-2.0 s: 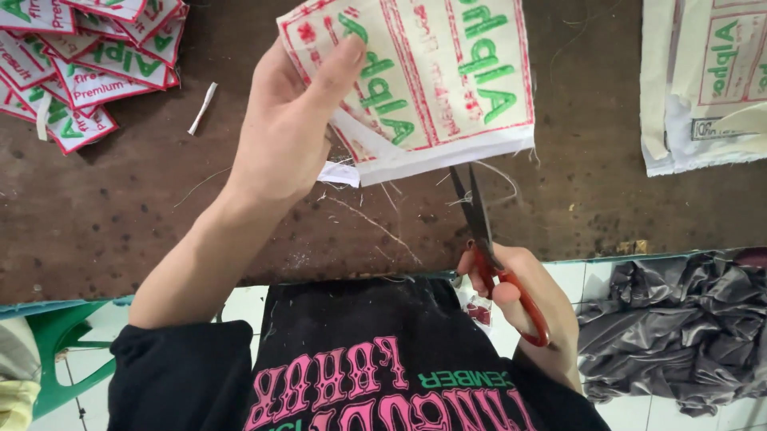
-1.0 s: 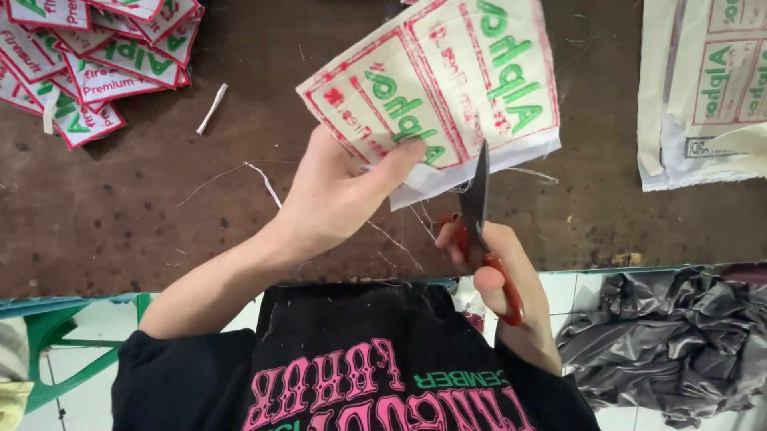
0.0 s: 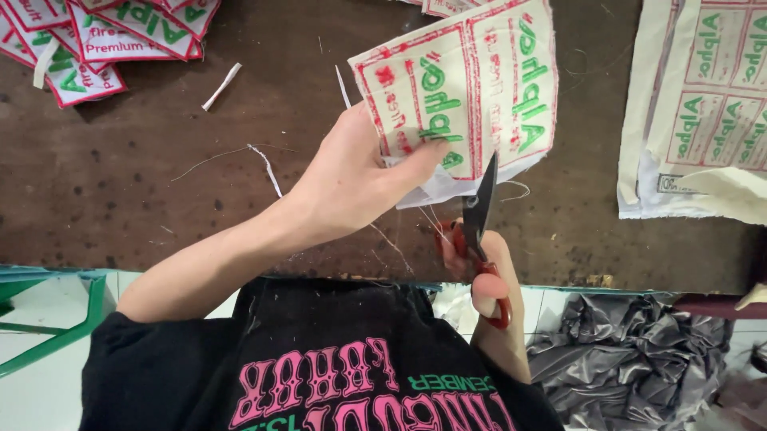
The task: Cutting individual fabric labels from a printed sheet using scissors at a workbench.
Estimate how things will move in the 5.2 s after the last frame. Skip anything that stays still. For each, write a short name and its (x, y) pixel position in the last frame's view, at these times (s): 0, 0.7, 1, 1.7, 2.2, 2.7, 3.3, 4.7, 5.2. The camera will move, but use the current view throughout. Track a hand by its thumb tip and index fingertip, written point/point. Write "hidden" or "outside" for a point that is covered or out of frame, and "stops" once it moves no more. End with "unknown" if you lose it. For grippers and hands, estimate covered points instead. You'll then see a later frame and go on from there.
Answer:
red-handled scissors: (475, 244) (463, 234) (465, 235) (459, 235) (458, 236) (458, 232) (464, 226) (466, 252) (464, 248)
Alpha fabric label: (417, 110) (414, 121) (420, 141) (423, 159) (424, 174) (424, 184) (433, 193) (373, 195) (372, 192)
Alpha fabric label: (513, 84) (498, 92) (501, 121) (505, 139) (509, 162) (506, 165) (517, 190) (459, 139) (459, 139)
left hand: (441, 141)/(463, 114) (436, 157)/(462, 126) (437, 173)/(461, 157) (449, 175)/(463, 160) (448, 155)/(442, 162) (446, 166)/(442, 175) (454, 181)/(438, 191) (414, 182)/(353, 181) (417, 179)/(349, 163)
right hand: (503, 290)/(463, 267) (487, 279)/(454, 267) (479, 279)/(437, 236) (470, 275)/(434, 246) (466, 278)/(434, 230) (468, 271)/(410, 212) (471, 264)/(459, 180) (500, 290)/(437, 281) (493, 284)/(461, 281)

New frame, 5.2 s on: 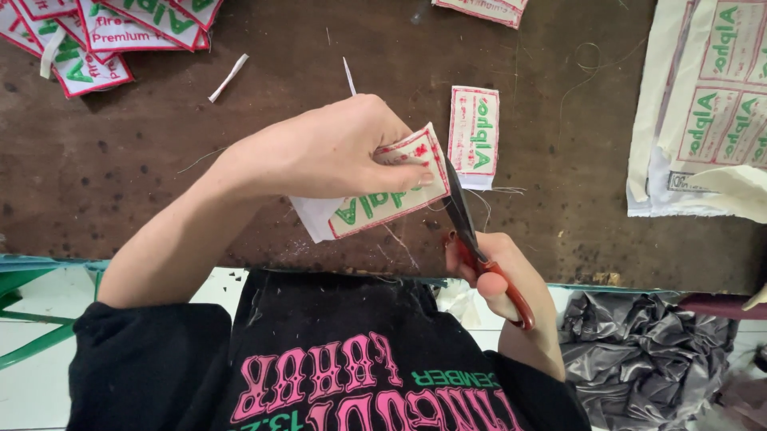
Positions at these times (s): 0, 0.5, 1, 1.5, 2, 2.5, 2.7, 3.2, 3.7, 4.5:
red-handled scissors: (473, 245) (466, 241) (457, 239) (450, 236) (447, 232) (453, 228) (480, 210) (584, 208) (471, 225) (471, 246)
Alpha fabric label: (381, 188) (376, 185) (377, 199) (374, 201) (370, 210) (372, 218) (383, 232) (476, 185) (406, 182) (382, 204)
left hand: (426, 175)/(359, 158) (420, 174)/(355, 150) (430, 175)/(364, 164) (431, 162)/(366, 163) (430, 176)/(366, 177) (430, 187)/(371, 188) (430, 206)/(398, 221) (387, 216)/(389, 200) (420, 164)/(443, 153) (404, 184)/(369, 199)
right hand: (503, 282)/(469, 278) (489, 280)/(465, 279) (479, 280)/(448, 269) (465, 276)/(443, 268) (458, 274)/(439, 267) (468, 267)/(443, 269) (437, 218)/(433, 215) (521, 208)/(518, 183) (450, 246)/(427, 212) (497, 286)/(471, 275)

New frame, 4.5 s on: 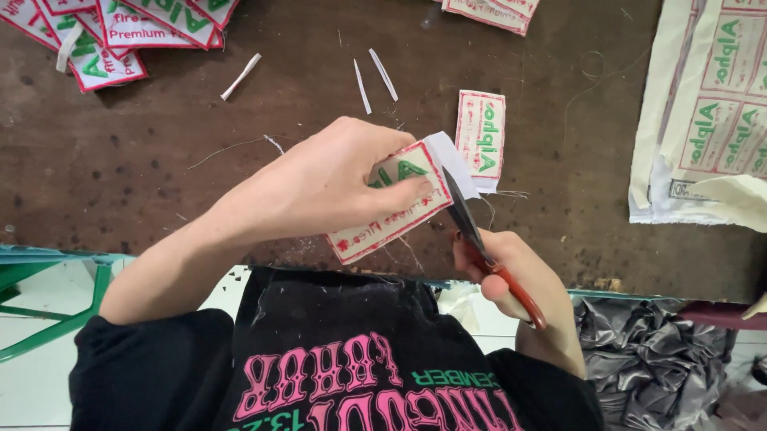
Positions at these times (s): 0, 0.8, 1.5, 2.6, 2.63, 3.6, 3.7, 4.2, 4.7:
red-handled scissors: (478, 245) (463, 233) (452, 228) (490, 212) (488, 214) (463, 243) (463, 243) (459, 243) (456, 237)
Alpha fabric label: (393, 201) (386, 201) (375, 215) (409, 177) (405, 174) (397, 134) (397, 135) (394, 136) (399, 142)
left hand: (415, 182)/(380, 197) (411, 183)/(374, 191) (417, 186)/(365, 196) (431, 190)/(445, 184) (427, 187)/(441, 181) (432, 169)/(433, 168) (429, 168)/(432, 169) (423, 168)/(426, 166) (430, 173)/(433, 172)
right hand: (505, 284)/(476, 275) (481, 271)/(472, 261) (461, 267)/(459, 256) (452, 222)/(438, 234) (469, 237)/(437, 238) (481, 293)/(438, 263) (483, 293)/(438, 265) (478, 295)/(437, 266) (475, 293)/(432, 267)

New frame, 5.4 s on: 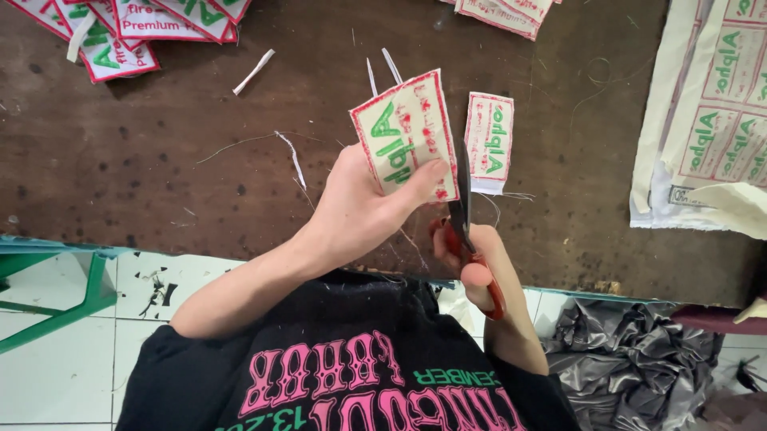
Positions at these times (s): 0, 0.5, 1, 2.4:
red-handled scissors: (464, 232) (461, 225) (460, 220) (463, 216)
Alpha fabric label: (409, 140) (412, 154) (414, 162) (423, 195)
left hand: (444, 167)/(453, 152) (443, 178)/(449, 158) (444, 187)/(451, 167) (442, 187)/(437, 184)
right hand: (483, 288)/(434, 257) (467, 274)/(439, 257) (468, 274)/(444, 259) (451, 245)/(429, 241)

